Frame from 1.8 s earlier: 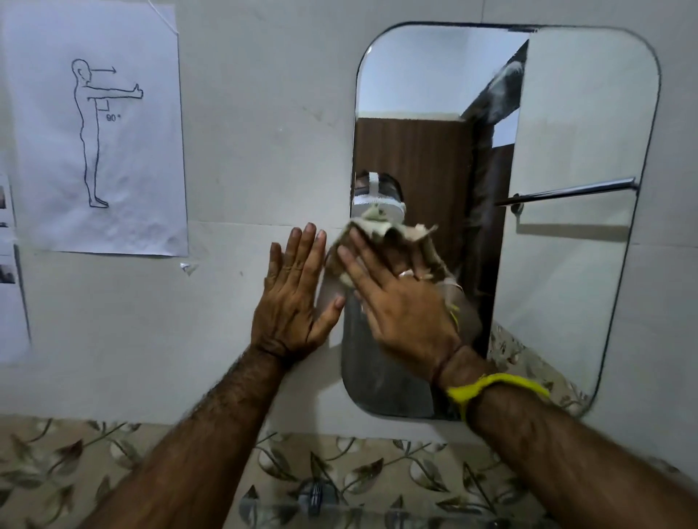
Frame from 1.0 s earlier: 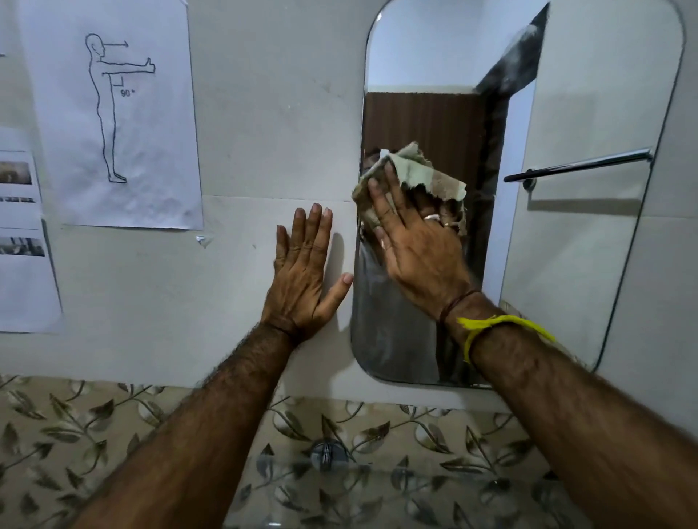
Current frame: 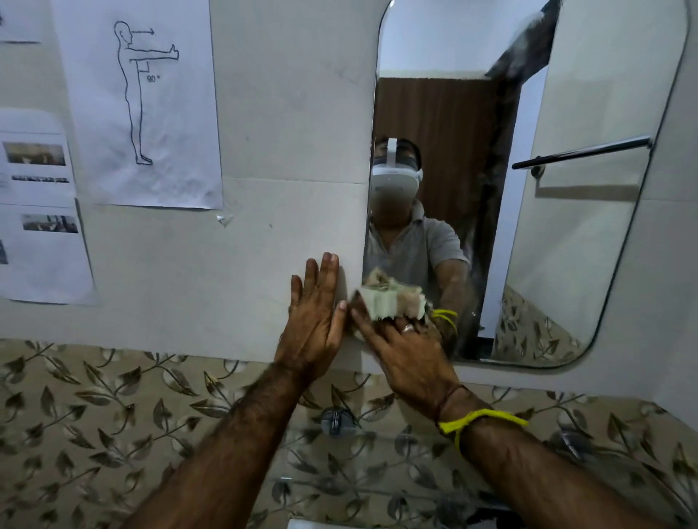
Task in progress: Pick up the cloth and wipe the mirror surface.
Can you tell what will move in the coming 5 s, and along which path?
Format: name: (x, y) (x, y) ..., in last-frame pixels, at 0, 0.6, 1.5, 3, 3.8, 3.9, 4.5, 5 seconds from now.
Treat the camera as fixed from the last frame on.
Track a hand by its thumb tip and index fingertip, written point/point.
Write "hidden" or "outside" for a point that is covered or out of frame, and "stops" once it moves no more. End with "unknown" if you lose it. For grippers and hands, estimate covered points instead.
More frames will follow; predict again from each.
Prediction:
pale green-beige cloth: (390, 301) (426, 291) (420, 171) outside (483, 111) (472, 126) (459, 193) (446, 248)
left hand: (341, 302)/(331, 258) (352, 310)/(337, 266) (386, 171)/(371, 120) (405, 195)/(377, 135) (401, 193)/(377, 138) (398, 193)/(381, 139) (389, 247)/(374, 187) (390, 291)/(367, 243)
right hand: (384, 351)/(362, 307) (413, 339)/(394, 289) (403, 227)/(380, 188) (437, 48)/outside (456, 162)/(453, 106) (443, 175)/(439, 121) (445, 241)/(432, 192) (418, 309)/(406, 261)

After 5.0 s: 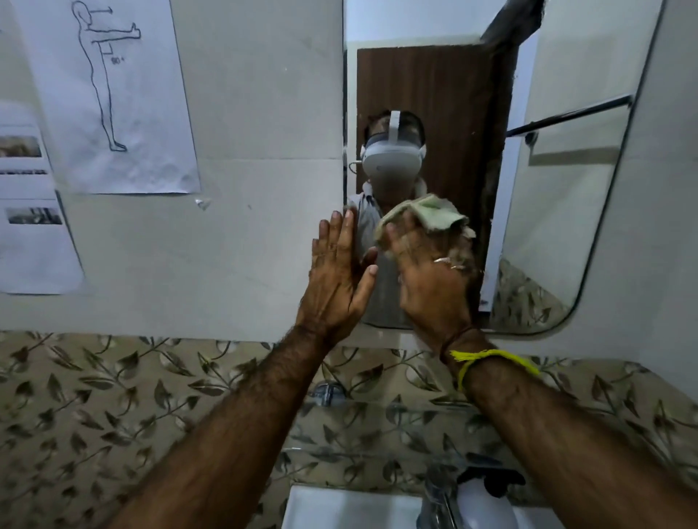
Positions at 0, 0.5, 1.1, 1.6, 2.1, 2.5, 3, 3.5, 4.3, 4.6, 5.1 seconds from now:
pale green-beige cloth: (425, 220) (402, 309) (440, 249) (417, 194) (463, 82) (439, 21) outside outside (470, 104) (472, 148) (468, 190)
left hand: (370, 266)/(345, 218) (371, 299)/(346, 254) (383, 292)/(347, 247) (391, 200)/(375, 144) (393, 141)/(372, 70) (403, 150)/(381, 78) (403, 151)/(383, 84) (405, 151)/(380, 82) (389, 149)/(376, 88) (386, 203)/(369, 153) (393, 258)/(370, 208)
right hand: (400, 282)/(386, 235) (403, 352)/(379, 321) (441, 300)/(413, 254) (419, 247)/(390, 210) (442, 144)/(432, 83) (420, 76)/(404, 15) outside (475, 37)/outside (445, 167)/(442, 106) (451, 201)/(445, 147) (443, 245)/(438, 194)

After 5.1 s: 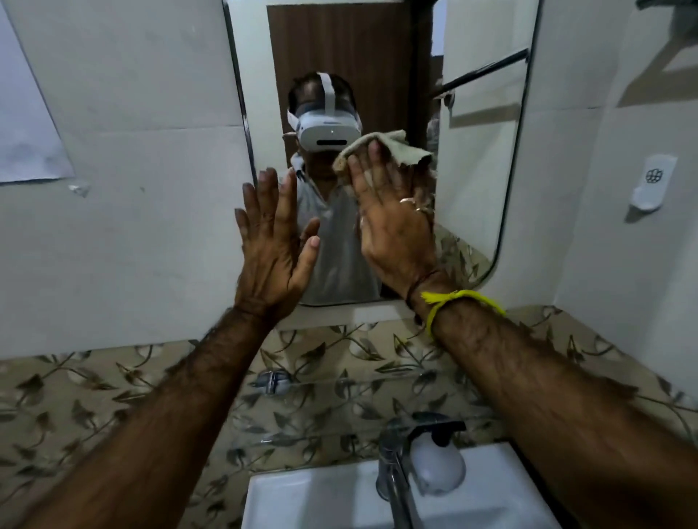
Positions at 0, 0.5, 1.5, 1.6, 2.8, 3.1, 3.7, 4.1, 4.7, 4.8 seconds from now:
pale green-beige cloth: (384, 153) (358, 243) (385, 157) (360, 163) outside outside (367, 56) (379, 121) (414, 183) (388, 215)
left hand: (315, 233)/(283, 180) (333, 265)/(308, 209) (331, 227)/(316, 168) (324, 208)/(309, 148) (322, 115)/(290, 17) (319, 112)/(285, 17) (319, 124)/(289, 31) (328, 202)/(301, 127) (334, 272)/(322, 199) (330, 276)/(325, 203)
right hand: (367, 214)/(355, 159) (365, 295)/(336, 261) (377, 220)/(341, 175) (372, 215)/(329, 176) outside (385, 3)/outside (371, 115)/(345, 54) (388, 172)/(363, 118) (391, 238)/(380, 186) (383, 265)/(359, 219)

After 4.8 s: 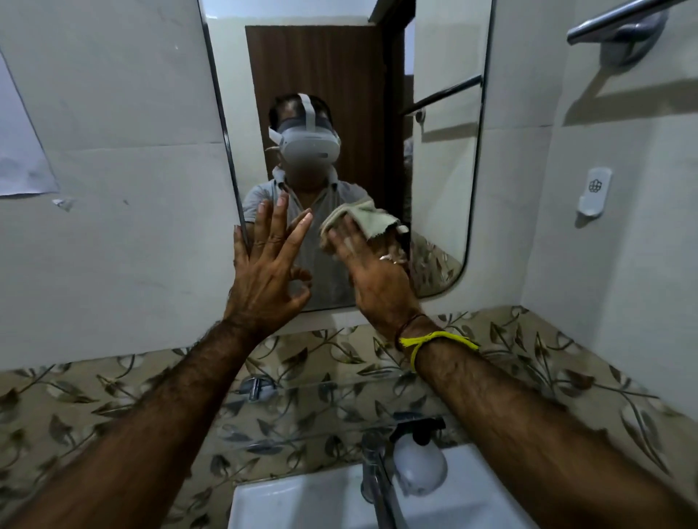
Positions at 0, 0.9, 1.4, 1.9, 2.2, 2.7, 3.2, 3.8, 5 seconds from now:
pale green-beige cloth: (363, 224) (365, 234) (390, 123) (397, 4) outside outside outside (412, 29) (389, 247)
left hand: (310, 281)/(303, 213) (314, 232)/(304, 170) (316, 168)/(299, 103) (297, 58)/outside outside outside outside (307, 83)/(285, 1) (334, 299)/(281, 224)
right hand: (361, 271)/(336, 227) (381, 271)/(344, 249) (393, 177)/(364, 131) (366, 68)/outside outside outside (336, 69)/(302, 4) (393, 85)/(385, 19) (371, 292)/(367, 246)

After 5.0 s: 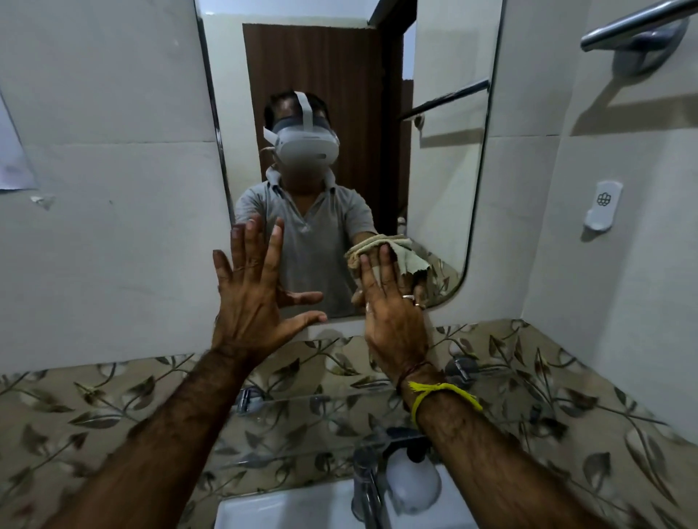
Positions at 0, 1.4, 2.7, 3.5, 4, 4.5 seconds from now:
pale green-beige cloth: (387, 256) (404, 135) outside (458, 183) (448, 263) (400, 293)
left hand: (329, 310)/(276, 230) (352, 213)/(311, 132) outside (338, 163)/(299, 81) (284, 295)/(243, 240) (244, 290)/(226, 241)
right hand: (368, 302)/(365, 254) (385, 191)/(375, 134) (459, 34)/outside (441, 225)/(440, 178) (428, 283)/(441, 256) (375, 304)/(407, 286)

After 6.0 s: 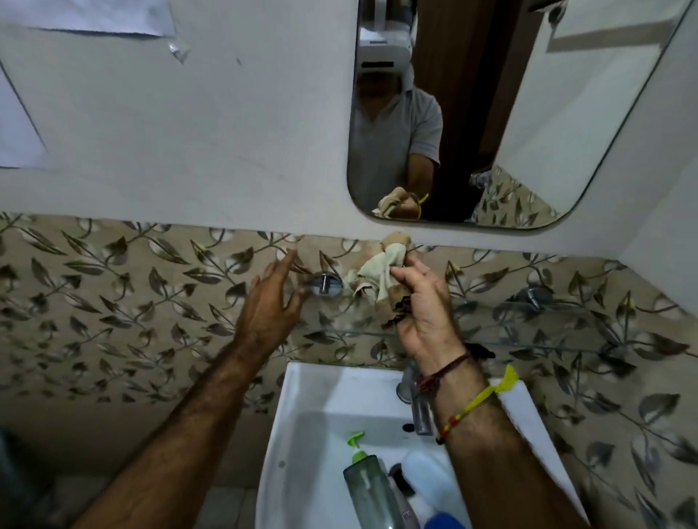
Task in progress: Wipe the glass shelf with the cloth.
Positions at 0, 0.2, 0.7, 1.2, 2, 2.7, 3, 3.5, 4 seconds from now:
pale green-beige cloth: (381, 273) (391, 268) (297, 276) (259, 288) (262, 291) (255, 298) (279, 290) (307, 309) (331, 288)
left hand: (301, 291)/(293, 248) (275, 307)/(259, 277) (274, 319)/(208, 291) (267, 317)/(202, 283) (274, 318)/(199, 279) (276, 318)/(198, 281) (278, 320)/(201, 280) (278, 322)/(230, 275) (280, 324)/(255, 289)
right hand: (390, 272)/(389, 247) (390, 274)/(394, 244) (301, 299)/(275, 278) (276, 306)/(248, 290) (266, 316)/(243, 293) (268, 325)/(245, 312) (285, 308)/(263, 288) (331, 322)/(300, 304) (331, 308)/(313, 288)

